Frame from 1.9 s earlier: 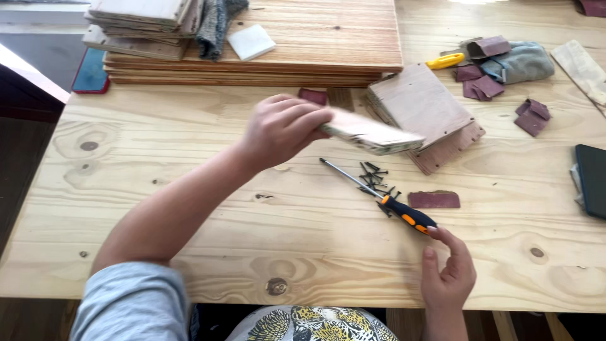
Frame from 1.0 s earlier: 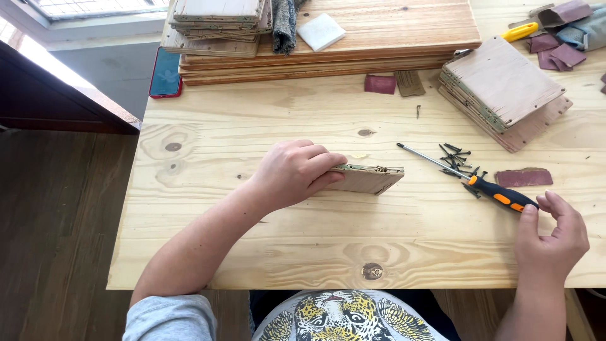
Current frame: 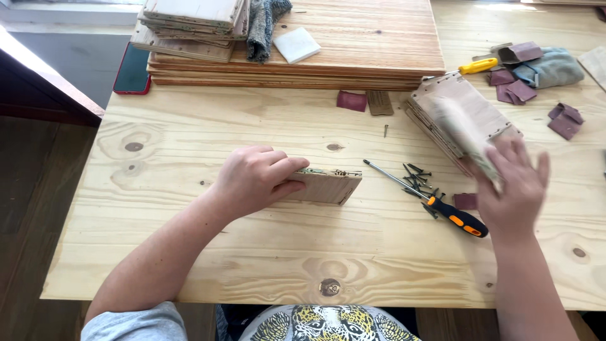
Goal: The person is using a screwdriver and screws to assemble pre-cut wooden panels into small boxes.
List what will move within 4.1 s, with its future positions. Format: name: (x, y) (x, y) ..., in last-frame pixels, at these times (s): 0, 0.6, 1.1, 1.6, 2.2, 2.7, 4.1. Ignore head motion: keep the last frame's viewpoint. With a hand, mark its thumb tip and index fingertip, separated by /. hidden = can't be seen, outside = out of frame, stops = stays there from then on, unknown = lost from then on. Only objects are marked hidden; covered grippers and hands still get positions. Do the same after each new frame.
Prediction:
plywood panel with green worn edges: (317, 185) (319, 184) (320, 183) (317, 180) (311, 182) (313, 179) (296, 160)
square plywood panel with drilled holes: (464, 137) (402, 229) (388, 231) (385, 231) stops
left hand: (304, 180)/(301, 165) (307, 181)/(302, 166) (308, 180)/(304, 165) (295, 187)/(297, 150) (289, 177)/(293, 172) (280, 169)/(282, 159) (282, 210)/(281, 162)
right hand: (476, 176)/(478, 153) (431, 275)/(445, 251) (404, 275)/(420, 242) (390, 277)/(415, 242) (386, 283)/(415, 246) (383, 282)/(404, 240) (387, 277)/(410, 242)

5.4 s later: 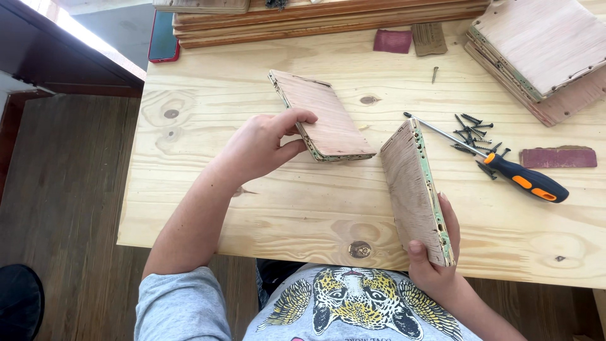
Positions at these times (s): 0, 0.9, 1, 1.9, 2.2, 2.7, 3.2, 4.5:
plywood panel with green worn edges: (320, 117) (304, 128) (302, 129) (325, 152) (330, 146) (328, 140) (321, 142) (311, 140)
square plywood panel with drilled holes: (417, 192) (440, 186) (437, 187) (421, 188) (408, 196) (402, 195) (400, 197) (378, 200)
left hand: (305, 146)/(312, 124) (319, 129)/(303, 122) (318, 131)/(306, 123) (295, 151)/(315, 131) (305, 139)/(321, 125) (347, 132)/(344, 129) (339, 139)/(356, 132) (343, 140)/(387, 123)
right hand: (419, 242)/(448, 204) (474, 237)/(490, 199) (472, 238)/(490, 198) (436, 240)/(463, 201) (412, 250)/(437, 208) (401, 247)/(422, 202) (397, 250)/(422, 205) (360, 252)/(393, 202)

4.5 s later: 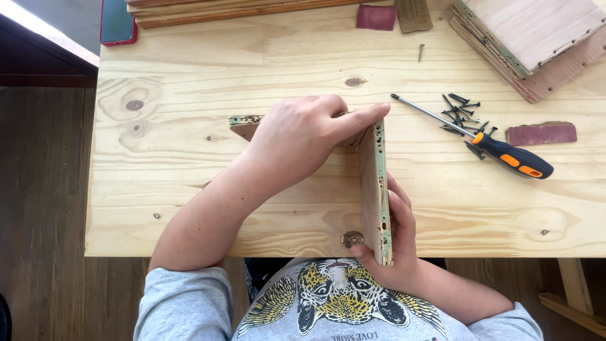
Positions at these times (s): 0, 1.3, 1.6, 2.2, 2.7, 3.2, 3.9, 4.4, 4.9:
plywood panel with green worn edges: (301, 130) (299, 129) (298, 123) (306, 123) (315, 122) (318, 121) (318, 121) (305, 124) (303, 126)
black and orange screwdriver: (476, 137) (476, 137) (476, 137) (476, 137) (476, 137) (476, 137) (476, 137) (476, 137) (494, 129)
black screw: (458, 98) (458, 98) (459, 93) (427, 104) (389, 116) (392, 114) (381, 117) (385, 120) (385, 120)
left hand: (336, 128)/(384, 108) (332, 122)/(379, 108) (327, 123)/(376, 109) (339, 117)/(384, 107) (344, 119)/(384, 106) (351, 117)/(385, 106) (344, 114)/(384, 107) (339, 117)/(381, 108) (331, 120)/(379, 109)
right hand: (360, 247)/(393, 193) (495, 148)/(500, 122) (467, 95)/(471, 94) (440, 111)/(440, 101) (400, 119)/(392, 113) (404, 114)/(395, 110) (388, 119)/(387, 101) (513, 178)/(536, 152) (529, 164)/(542, 141)

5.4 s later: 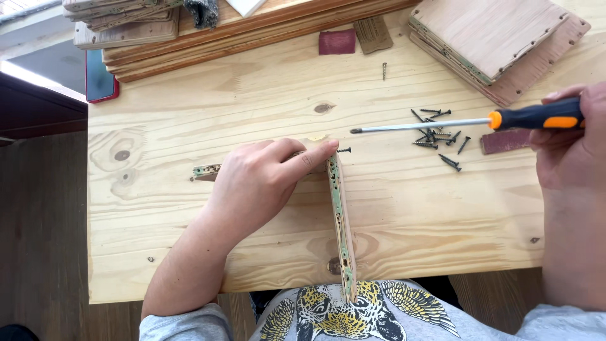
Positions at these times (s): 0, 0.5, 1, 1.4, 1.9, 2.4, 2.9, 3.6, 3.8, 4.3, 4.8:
black and orange screwdriver: (493, 120) (492, 134) (488, 136) (481, 136) (483, 128) (482, 123) (480, 125) (483, 132) (484, 129) (481, 125) (477, 125)
left hand: (287, 158)/(332, 144) (286, 154)/(333, 144) (283, 155)/(331, 144) (287, 155)/(332, 144) (289, 154)/(332, 144) (285, 155)/(332, 141) (284, 157)/(331, 144) (282, 156)/(331, 143) (284, 156)/(330, 143) (286, 155)/(331, 143) (283, 157)/(328, 130)
right hand: (595, 90)/(565, 100) (577, 104)/(573, 90) (571, 106)/(567, 93) (563, 104)/(559, 92) (575, 106)/(538, 100) (558, 116)/(529, 87) (570, 116)/(523, 88) (581, 109)/(552, 101) (570, 117)/(532, 113) (561, 120)/(555, 86) (578, 116)/(553, 85)

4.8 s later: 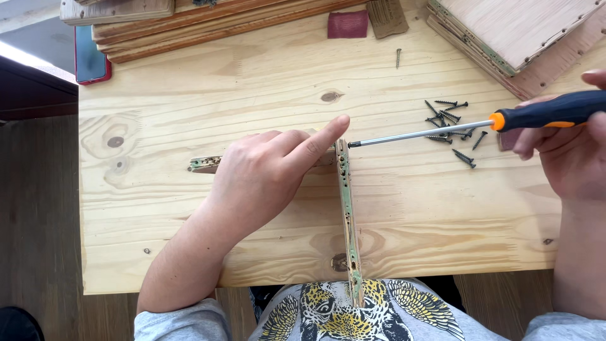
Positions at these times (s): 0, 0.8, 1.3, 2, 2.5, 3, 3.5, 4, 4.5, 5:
plywood panel with green worn edges: (264, 158) (265, 157) (265, 157) (262, 163) (266, 163) (278, 159) (277, 158) (276, 158) (270, 161) (271, 159)
black and orange screwdriver: (495, 121) (496, 127) (501, 129) (426, 153) (426, 153) (426, 153) (426, 153) (426, 153) (427, 158) (455, 148)
black screw: (464, 158) (464, 158) (464, 158) (464, 158) (470, 159) (375, 145) (360, 149) stops
left hand: (290, 151)/(341, 124) (292, 147)/(343, 129) (291, 151)/(346, 136) (293, 153)/(342, 139) (300, 152)/(343, 138) (313, 147)/(349, 135) (310, 146)/(348, 135) stops
right hand: outside/(584, 80) (605, 96)/(573, 112) outside/(572, 106) (447, 222)/(453, 185) (485, 166)/(487, 164) (383, 146)/(374, 145) (367, 151)/(358, 149) (357, 153)/(356, 142) (426, 206)/(449, 156) unknown

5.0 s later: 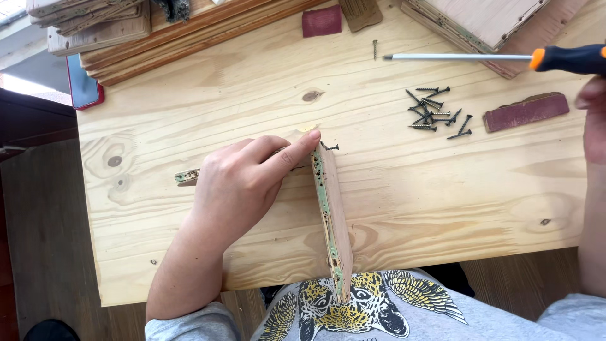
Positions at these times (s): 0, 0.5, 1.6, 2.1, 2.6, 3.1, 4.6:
black and orange screwdriver: (441, 133) (469, 120) (461, 121) (457, 122) (456, 112) (461, 115) (464, 116)
left hand: (279, 150)/(314, 136) (283, 147)/(313, 135) (279, 145)/(314, 134) (281, 145)/(313, 134) (279, 146)/(314, 134) (279, 145)/(315, 134) (263, 150)/(312, 135)

